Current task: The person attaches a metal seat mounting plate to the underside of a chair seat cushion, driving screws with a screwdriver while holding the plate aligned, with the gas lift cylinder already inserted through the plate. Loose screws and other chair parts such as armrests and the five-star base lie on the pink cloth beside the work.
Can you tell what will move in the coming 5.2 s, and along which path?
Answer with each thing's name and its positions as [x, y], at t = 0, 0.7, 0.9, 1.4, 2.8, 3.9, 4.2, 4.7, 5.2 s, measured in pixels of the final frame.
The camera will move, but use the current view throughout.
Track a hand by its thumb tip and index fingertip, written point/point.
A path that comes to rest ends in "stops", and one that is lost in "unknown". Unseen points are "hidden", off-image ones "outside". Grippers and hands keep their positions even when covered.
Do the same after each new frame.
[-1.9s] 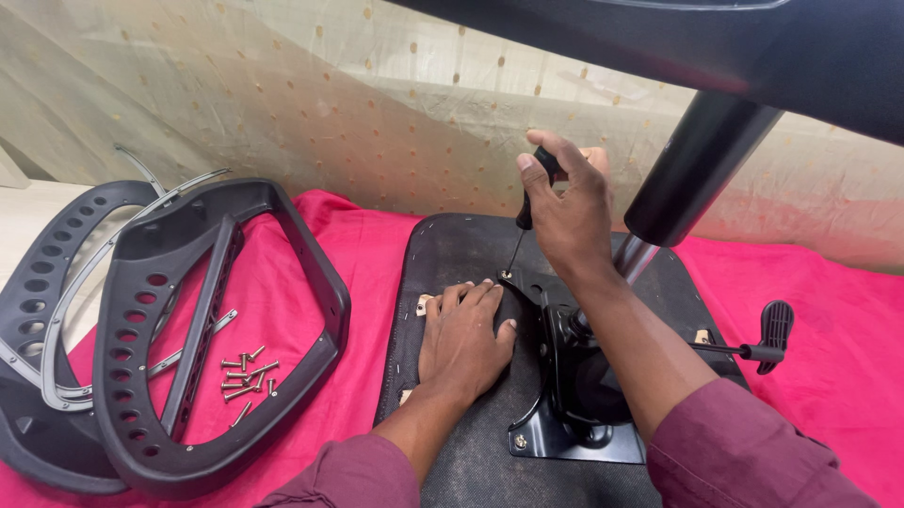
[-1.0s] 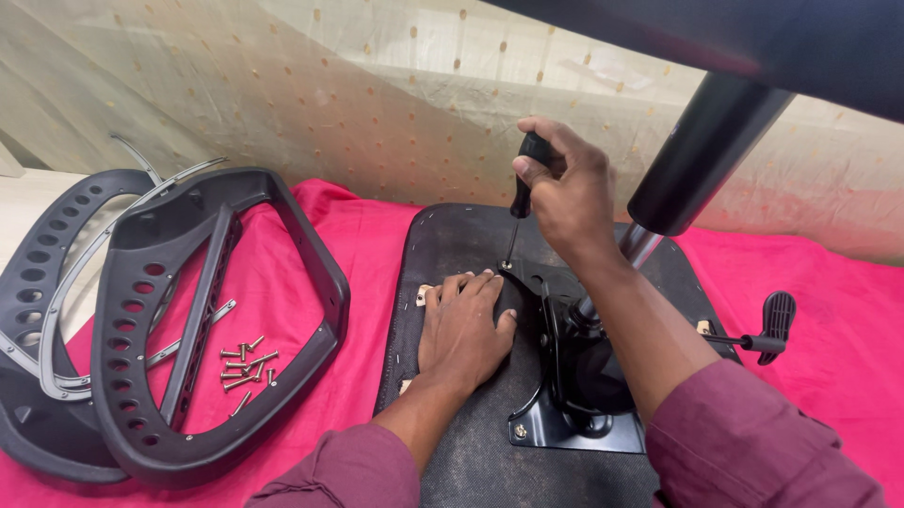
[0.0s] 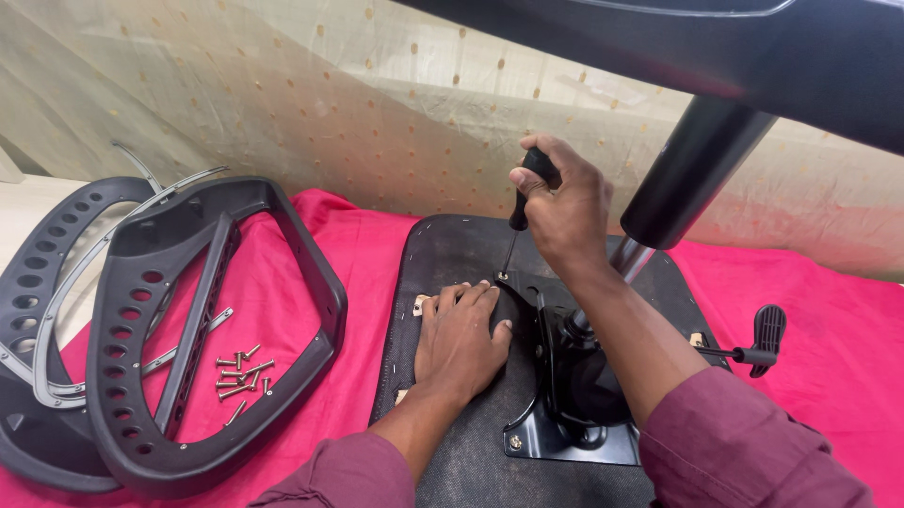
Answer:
black-handled screwdriver: [521, 210] [534, 223] [532, 223] [531, 216] [523, 211] [528, 225] [561, 257] [659, 245] [653, 258]
black five-star chair base with gas lift: [770, 56] [770, 56] [770, 56] [770, 56] [770, 56] [770, 56] [770, 56] [770, 56] [690, 39]
left hand: [508, 327]/[493, 288] [509, 328]/[493, 290] [508, 329]/[493, 291] [508, 330]/[493, 292] [506, 332]/[492, 292] [508, 334]/[490, 291] [563, 280]/[559, 276] [662, 268]/[612, 236] [662, 164]/[602, 162]
right hand: [510, 171]/[523, 142] [547, 181]/[553, 136] [535, 176]/[551, 141] [531, 170]/[548, 116] [525, 160]/[528, 120] [507, 237]/[517, 203] [560, 223]/[582, 194] [671, 221]/[667, 210] [667, 221]/[667, 198]

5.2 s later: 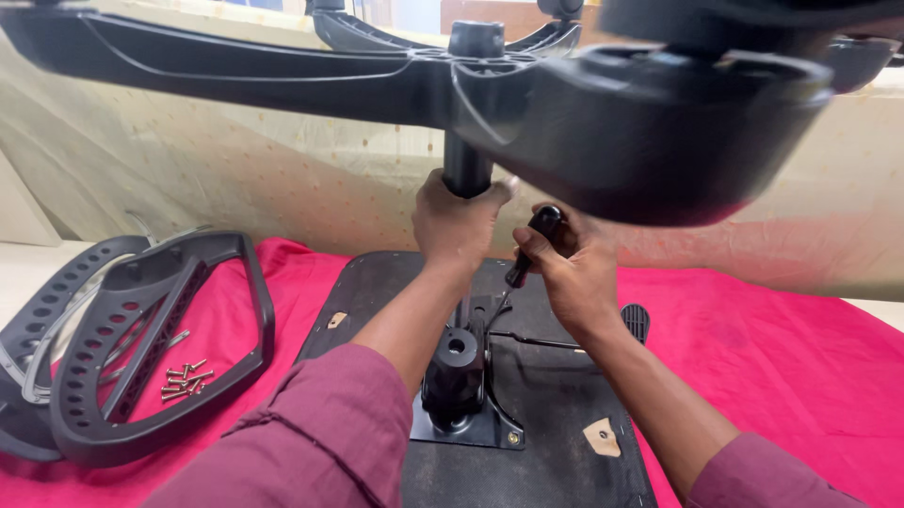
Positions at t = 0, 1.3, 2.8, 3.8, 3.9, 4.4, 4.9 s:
black-handled screwdriver: [521, 265] [543, 238] [532, 235] [532, 237] [533, 237] stops
black five-star chair base with gas lift: [475, 92] [504, 96] stops
left hand: [510, 186]/[473, 188] [514, 218]/[506, 209] [499, 337]/[474, 322] [488, 347]/[466, 318] stops
right hand: [521, 233]/[533, 214] [539, 204]/[561, 188] [527, 207]/[540, 176] [518, 206]/[526, 177] [525, 205]/[531, 177] [522, 208]/[528, 181] [531, 214]/[538, 195]

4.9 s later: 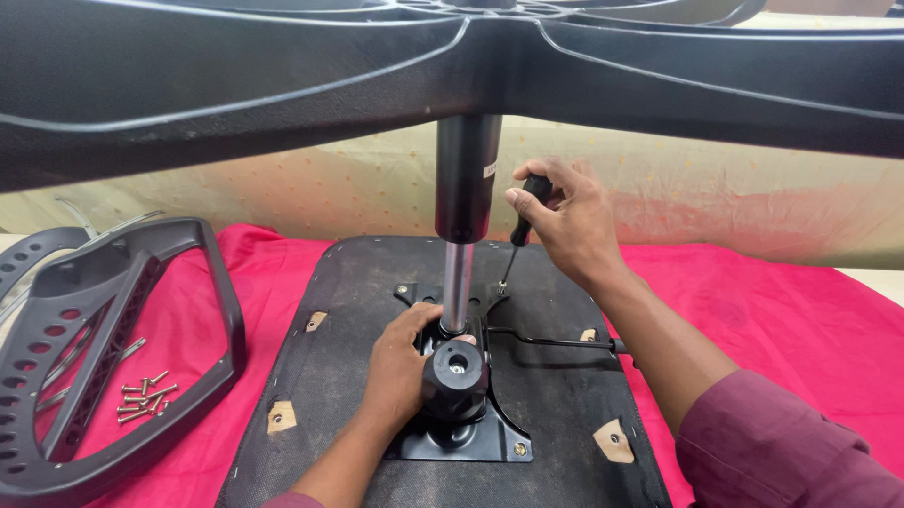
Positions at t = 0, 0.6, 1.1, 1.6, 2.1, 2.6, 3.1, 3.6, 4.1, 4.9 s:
brass-colored screw: [501, 286] [500, 283] [500, 275] [499, 274] [497, 266] [497, 269] [498, 273] [500, 276] stops
right hand: [514, 200]/[521, 179] [513, 195]/[520, 164] [523, 192]/[526, 153] [542, 185]/[541, 144] [533, 180]/[538, 143] [520, 188]/[531, 159] [521, 195]/[526, 163] [523, 189]/[530, 159] [521, 185]/[526, 151] [544, 185]/[538, 145]

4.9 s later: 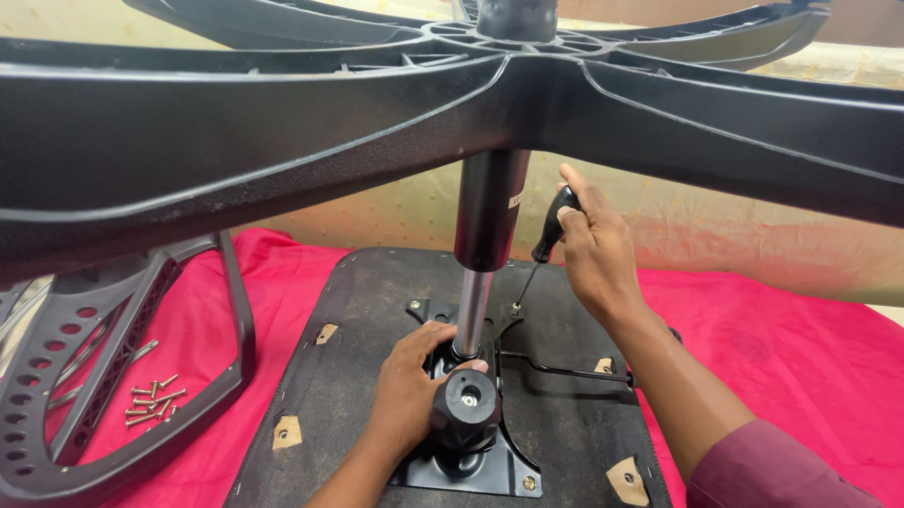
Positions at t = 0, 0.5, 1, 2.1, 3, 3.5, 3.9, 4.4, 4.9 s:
right hand: [567, 211]/[563, 168] [547, 218]/[552, 171] [555, 226]/[562, 183] [566, 204]/[568, 176] [555, 214]/[569, 184] [548, 219]/[559, 187] [546, 219]/[554, 186] [543, 223]/[553, 193] [558, 219]/[555, 194]

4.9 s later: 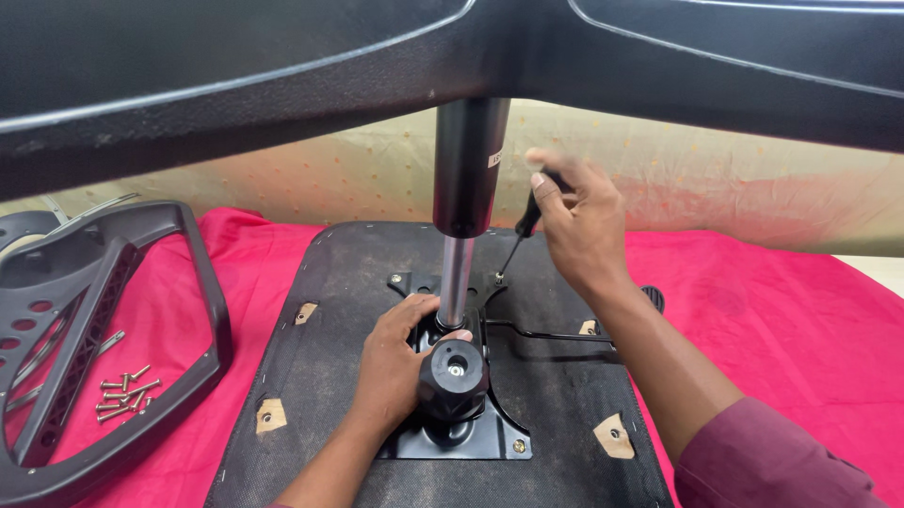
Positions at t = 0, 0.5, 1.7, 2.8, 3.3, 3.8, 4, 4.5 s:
right hand: [539, 182]/[535, 157] [538, 188]/[548, 131] [525, 180]/[534, 151] [520, 180]/[529, 152] [528, 176]/[532, 149] [546, 175]/[552, 137] [537, 180]/[541, 154] [522, 192]/[531, 157]

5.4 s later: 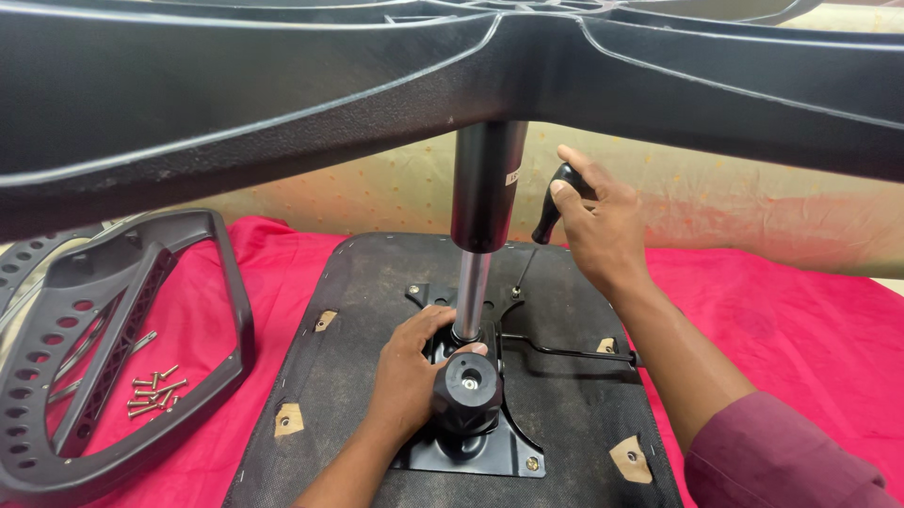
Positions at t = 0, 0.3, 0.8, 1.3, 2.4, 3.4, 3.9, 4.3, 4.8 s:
right hand: [556, 185]/[560, 148] [552, 187]/[555, 146] [547, 189]/[545, 155] [547, 188]/[551, 160] [545, 183]/[551, 154] [541, 191]/[547, 168] [541, 193]/[547, 162] [552, 181]/[553, 160] [561, 184]/[560, 152]

